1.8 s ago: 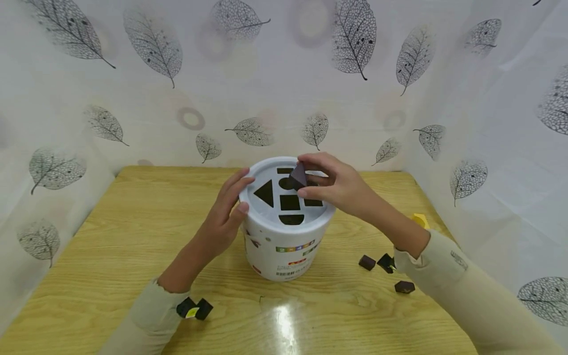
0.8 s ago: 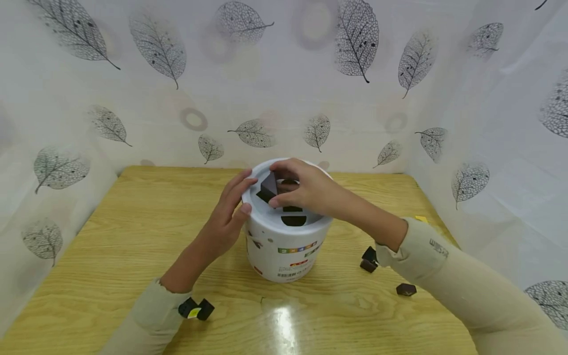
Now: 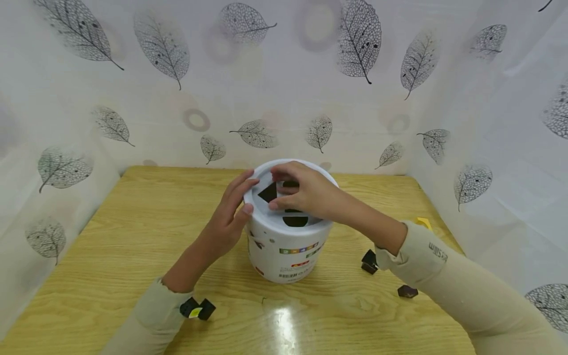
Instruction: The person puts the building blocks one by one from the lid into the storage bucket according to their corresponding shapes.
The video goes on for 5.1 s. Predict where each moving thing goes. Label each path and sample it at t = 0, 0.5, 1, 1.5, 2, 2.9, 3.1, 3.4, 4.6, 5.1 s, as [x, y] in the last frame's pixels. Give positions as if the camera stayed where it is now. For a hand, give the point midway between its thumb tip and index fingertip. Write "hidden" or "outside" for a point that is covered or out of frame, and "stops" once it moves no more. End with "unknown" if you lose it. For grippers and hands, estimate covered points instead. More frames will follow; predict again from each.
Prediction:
yellow cube block: hidden hidden hidden [402, 232] [402, 232] [402, 232] [402, 232] [401, 232] [389, 210] [369, 189]
right hand: [270, 188] [297, 178] [357, 188] [389, 200] [403, 213] [405, 227] [404, 229] [403, 230] [389, 210] [373, 188]

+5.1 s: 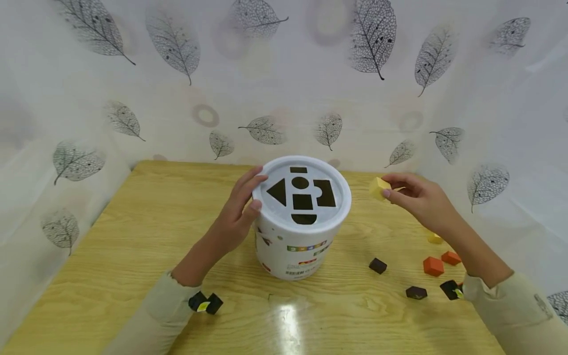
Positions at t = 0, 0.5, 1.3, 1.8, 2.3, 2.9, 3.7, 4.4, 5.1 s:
yellow cube block: [380, 188] [360, 179] [317, 186] [303, 196] hidden hidden hidden hidden hidden
right hand: [384, 187] [364, 178] [319, 186] [305, 196] [307, 195] [377, 184] [437, 212] [444, 230] [438, 229]

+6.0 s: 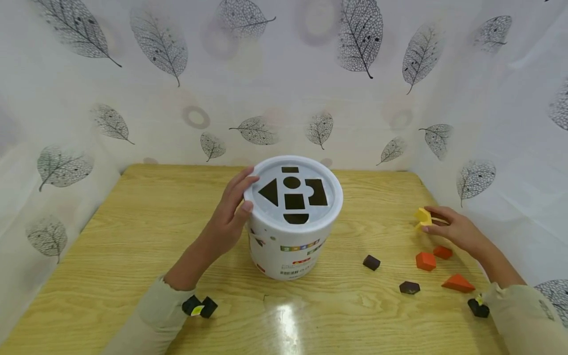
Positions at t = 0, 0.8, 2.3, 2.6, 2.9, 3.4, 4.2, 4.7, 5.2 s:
yellow arch block: [423, 220] [391, 204] [338, 180] [327, 181] [322, 183] [315, 186] [311, 201] hidden hidden
right hand: [425, 217] [393, 201] [340, 179] [329, 179] [322, 180] [316, 185] [318, 186] [339, 185] [366, 204]

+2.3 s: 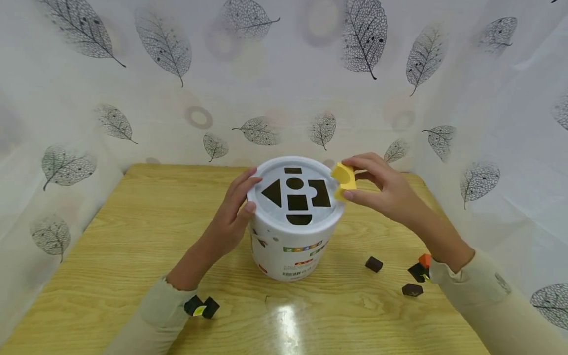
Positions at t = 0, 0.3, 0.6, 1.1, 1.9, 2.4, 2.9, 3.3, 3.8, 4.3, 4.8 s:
yellow arch block: [343, 181] [333, 182] [327, 184] [321, 187] [317, 202] hidden hidden hidden hidden hidden hidden
right hand: [344, 180] [332, 180] [326, 181] [319, 186] [322, 187] [343, 186] [369, 206] [371, 232] [371, 252] [372, 259] [373, 257]

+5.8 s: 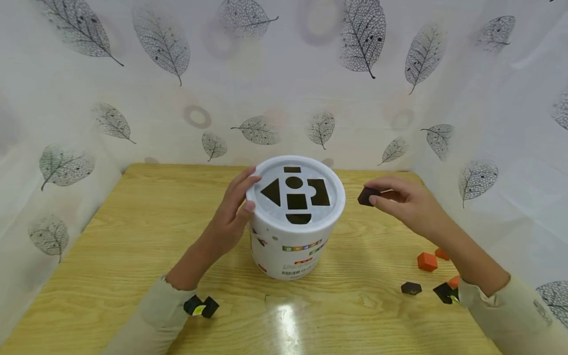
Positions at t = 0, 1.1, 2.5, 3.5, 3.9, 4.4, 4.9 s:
dark brown rectangular block: [368, 196] [309, 163] hidden hidden hidden hidden hidden
right hand: [369, 195] [309, 161] [300, 162] [382, 202] [407, 225] [419, 261] [418, 280]

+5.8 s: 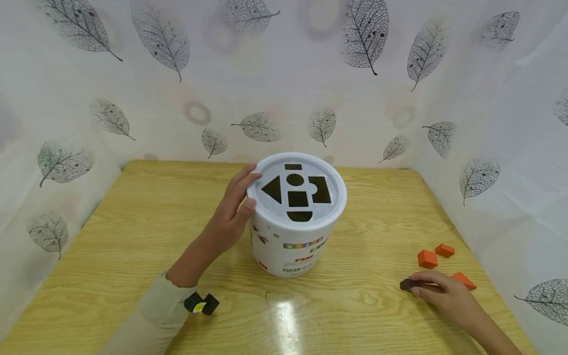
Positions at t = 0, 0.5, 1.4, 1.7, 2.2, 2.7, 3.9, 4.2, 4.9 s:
dark brown block with white mark: [410, 285] [408, 281] [394, 232] [388, 211] [367, 183] [336, 165] [293, 162] [291, 164] hidden
right hand: [411, 284] [409, 278] [397, 230] [392, 209] [370, 179] [337, 161] [290, 159] [291, 159] [334, 162]

